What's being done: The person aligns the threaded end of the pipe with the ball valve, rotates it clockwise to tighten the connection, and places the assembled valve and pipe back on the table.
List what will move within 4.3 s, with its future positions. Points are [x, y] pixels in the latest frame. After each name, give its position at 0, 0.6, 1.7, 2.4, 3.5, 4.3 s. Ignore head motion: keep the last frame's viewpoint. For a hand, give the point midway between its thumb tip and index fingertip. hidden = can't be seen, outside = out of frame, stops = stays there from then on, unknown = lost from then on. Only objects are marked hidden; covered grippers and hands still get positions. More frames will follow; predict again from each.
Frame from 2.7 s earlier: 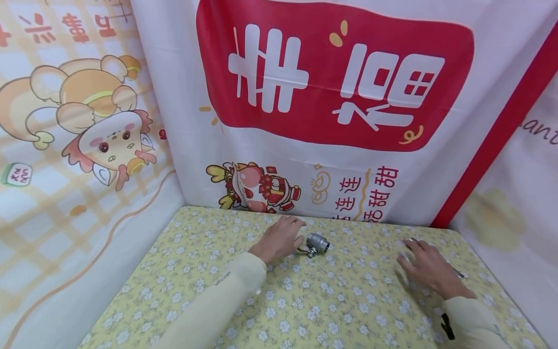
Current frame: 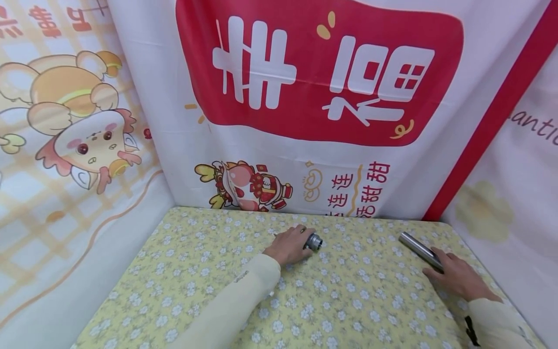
silver ball valve with lever handle: [312, 241] [312, 242] [309, 244] [301, 244] [292, 250] [278, 255]
threaded steel pipe: [427, 255] [427, 255] [425, 253] [426, 249] [414, 254] [384, 267]
left hand: [309, 240] [308, 239] [308, 247] [299, 244] [292, 247] [279, 253]
right hand: [422, 259] [428, 261] [427, 259] [428, 251] [422, 240] [375, 235]

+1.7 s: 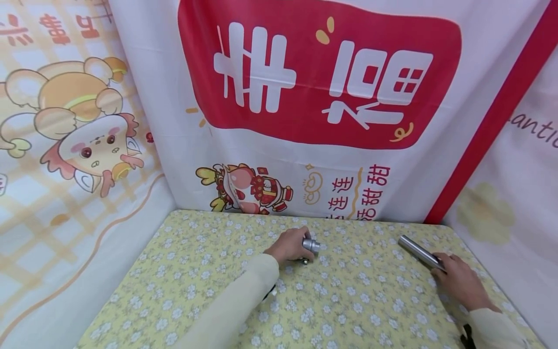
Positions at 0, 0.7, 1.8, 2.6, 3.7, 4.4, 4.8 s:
silver ball valve with lever handle: [309, 246] [301, 247] [292, 252] [279, 258] [264, 267] [263, 271] [264, 273]
threaded steel pipe: [425, 256] [427, 252] [414, 256] [385, 269] [362, 284] [351, 288] [345, 292]
left hand: [308, 250] [299, 247] [292, 250] [279, 255] [264, 263] [263, 267] [263, 269]
right hand: [427, 262] [429, 254] [422, 242] [375, 238] [339, 261] [326, 271] [323, 279]

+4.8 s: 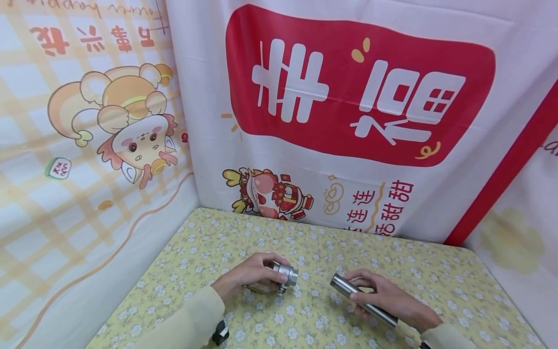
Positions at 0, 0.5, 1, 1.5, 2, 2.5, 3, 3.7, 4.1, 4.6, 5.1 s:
silver ball valve with lever handle: [284, 274] [284, 276] [285, 281] [288, 289] [292, 296] [295, 299] [297, 300] stops
threaded steel pipe: [364, 301] [359, 301] [353, 306] [352, 310] [351, 310] stops
left hand: [284, 271] [285, 272] [286, 275] [289, 284] [292, 290] [295, 293] stops
right hand: [343, 286] [337, 289] [337, 292] [338, 300] [339, 301] [339, 300] [340, 302] [341, 302] [340, 303] [340, 306] [341, 299]

